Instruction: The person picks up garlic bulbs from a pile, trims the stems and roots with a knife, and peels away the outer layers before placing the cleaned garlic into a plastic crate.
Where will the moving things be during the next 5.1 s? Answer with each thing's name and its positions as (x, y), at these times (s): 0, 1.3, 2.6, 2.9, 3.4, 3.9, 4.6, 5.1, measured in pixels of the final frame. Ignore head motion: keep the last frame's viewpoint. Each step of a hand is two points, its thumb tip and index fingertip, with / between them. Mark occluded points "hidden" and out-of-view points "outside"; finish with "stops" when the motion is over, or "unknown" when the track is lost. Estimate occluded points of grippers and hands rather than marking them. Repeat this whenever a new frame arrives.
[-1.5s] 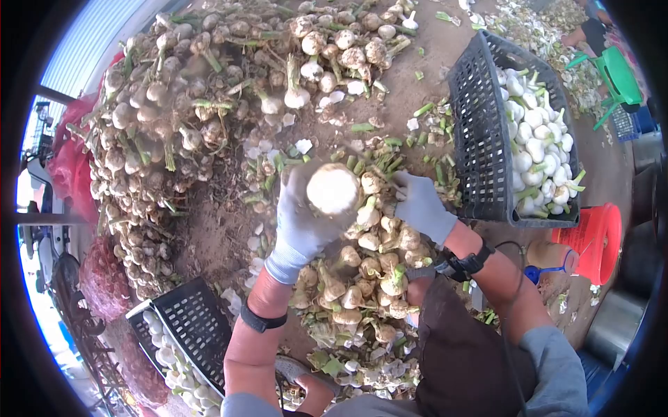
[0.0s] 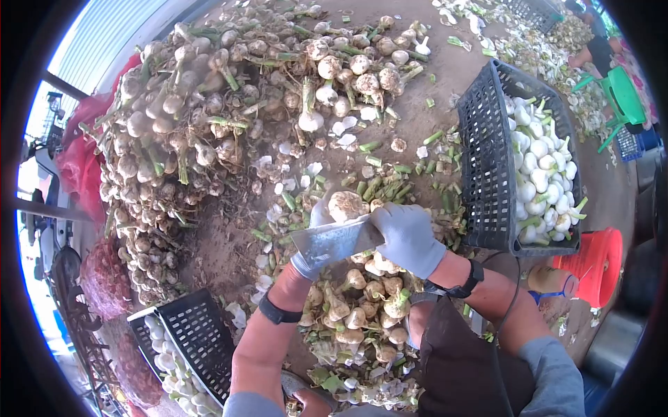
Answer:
broad-bladed knife: (336, 240) (425, 176) (383, 193) (391, 199) (408, 178) (377, 138) stops
large garlic bulb with thick stem: (310, 120) (312, 121) (346, 233) (322, 238) (311, 262) (238, 317) outside hidden
left hand: (356, 212)/(351, 188) (313, 139)/(317, 118) (359, 247)/(340, 203) (343, 252)/(320, 213) (330, 282)/(314, 221) (266, 312)/(228, 268) unknown
right hand: (378, 236)/(380, 222) (411, 193)/(415, 186) (394, 223)/(403, 212) (385, 233)/(399, 226) (401, 204)/(409, 192) (269, 288)/(265, 310) outside unknown

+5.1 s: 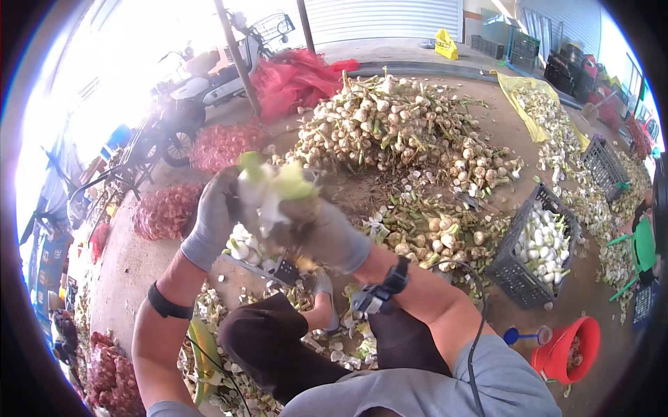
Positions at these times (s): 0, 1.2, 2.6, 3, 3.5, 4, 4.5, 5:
large garlic bulb with thick stem: (261, 188) (338, 197) (342, 242) (279, 220) stops
garlic bulb: hidden hidden (396, 238) (398, 246) (370, 235) (368, 237) (359, 229) (358, 238)
left hand: (248, 197)/(250, 174) (314, 210)/(311, 190) (345, 235)/(344, 225) (354, 242)/(357, 238) (373, 247)/(369, 230) (372, 249)/(364, 234) (367, 232)/(372, 237) (360, 242)/(359, 235)
right hand: (284, 203)/(270, 198) (343, 207)/(338, 183) (406, 219)/(409, 206) (402, 254)/(400, 252) (386, 228)/(387, 230) (380, 231)/(373, 240) (375, 232)/(371, 233) (376, 234)/(371, 230)

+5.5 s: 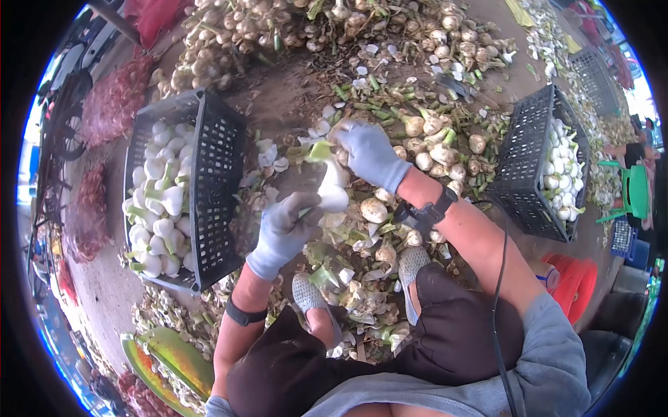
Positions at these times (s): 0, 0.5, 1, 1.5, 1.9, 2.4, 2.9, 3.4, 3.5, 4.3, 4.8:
garlic bulb: (332, 196) (297, 177) (314, 182) (286, 192) (310, 181) (353, 176) (363, 180) (585, 122) hidden hidden hidden
garlic bulb: hidden hidden hidden hidden hidden hidden hidden (393, 193) (393, 193) (301, 200) (301, 210)
left hand: (317, 211)/(312, 200) (283, 201)/(280, 195) (303, 219)/(312, 206) (280, 210)/(264, 211) (300, 202)/(293, 199) (323, 192)/(332, 186) (346, 196)/(340, 191) (321, 207)/(320, 197) (321, 213)/(319, 201) (318, 213)/(298, 187) (311, 221)/(288, 199)
right hand: (340, 151)/(335, 142) (349, 223)/(343, 175) (330, 196)/(323, 172) (357, 210)/(347, 198) (426, 137)/(408, 137) (366, 200)/(374, 167) (389, 181)/(391, 131) (484, 141)/(472, 116) (396, 203)/(388, 183) (319, 188)/(311, 206) (317, 192)/(309, 208)

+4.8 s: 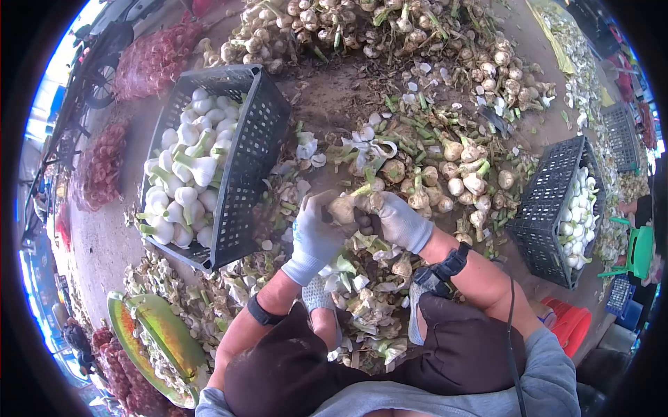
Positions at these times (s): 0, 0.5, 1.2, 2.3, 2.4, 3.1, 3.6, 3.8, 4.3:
garlic bulb: (401, 224) (401, 224) (401, 224) (347, 219) (350, 223) (334, 219) (324, 206) (313, 210) (311, 213)
left hand: (349, 222)/(332, 195) (332, 207)/(333, 189) (314, 222)/(314, 217) (354, 235)/(344, 195) (360, 238)/(342, 190) (329, 222)/(336, 204) (310, 205)/(332, 204) (325, 220)/(316, 197) (322, 229)/(305, 186)
right hand: (365, 195)/(351, 209) (361, 196)/(355, 199) (393, 141)/(385, 137) (371, 205)/(367, 204) (364, 217)/(359, 212) (365, 215)/(361, 213) (352, 216)/(342, 213) (351, 205)/(345, 203) (333, 207)/(327, 200)

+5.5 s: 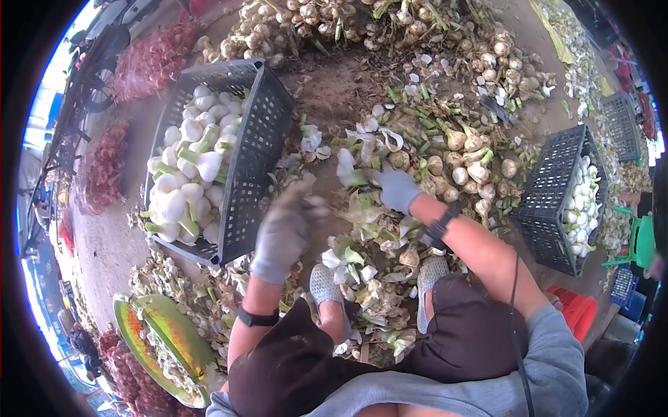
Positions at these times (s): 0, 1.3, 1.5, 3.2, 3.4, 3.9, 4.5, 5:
small garlic bulb: hidden (347, 204) (344, 201) (340, 194) (346, 195) (356, 200) (372, 207) (423, 195)
left hand: (290, 203)/(308, 186) (362, 217)/(336, 192) (340, 201)/(343, 194) (330, 217)/(328, 199) (328, 217)/(328, 198) (338, 220)/(338, 210) (355, 221)/(356, 201) (374, 216)/(367, 184)
right hand: (379, 191)/(369, 169) (367, 189)/(356, 199) (365, 199)/(361, 198) (390, 171)/(382, 157) (356, 220)/(352, 170) (362, 220)/(359, 170) (411, 153)/(407, 145) (423, 199)/(415, 172)

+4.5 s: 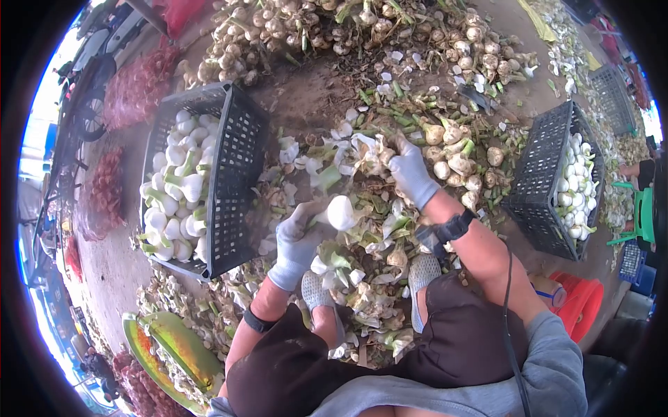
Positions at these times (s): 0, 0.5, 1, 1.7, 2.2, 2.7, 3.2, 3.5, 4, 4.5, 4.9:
small garlic bulb: (340, 213) (390, 195) hidden hidden hidden hidden hidden hidden hidden hidden hidden
garlic bulb: hidden hidden (429, 169) (330, 206) (323, 216) (317, 204) (320, 202) (302, 207) (173, 188) hidden hidden
garlic bulb: (375, 163) (375, 163) (375, 163) (375, 163) (375, 163) (375, 163) (375, 163) (375, 163) (375, 164) (308, 203) (318, 210)
left hand: (325, 227)/(323, 209) (343, 222)/(333, 191) (352, 225)/(346, 202) (345, 225)/(326, 193) (339, 231)/(317, 203) (310, 204)/(329, 199) (313, 213)/(308, 204) (283, 225)/(280, 214) (201, 220)/(207, 190) (320, 217)/(302, 192) (331, 223)/(308, 197)
right hand: (377, 155)/(372, 146) (390, 200)/(380, 173) (431, 169)/(429, 150) (355, 191)/(351, 181) (345, 199)/(337, 212) (341, 203)/(332, 192) (341, 190)/(333, 182) (350, 225)/(349, 223) (368, 174)/(367, 156) (335, 179)/(324, 183) (337, 194)/(330, 206)

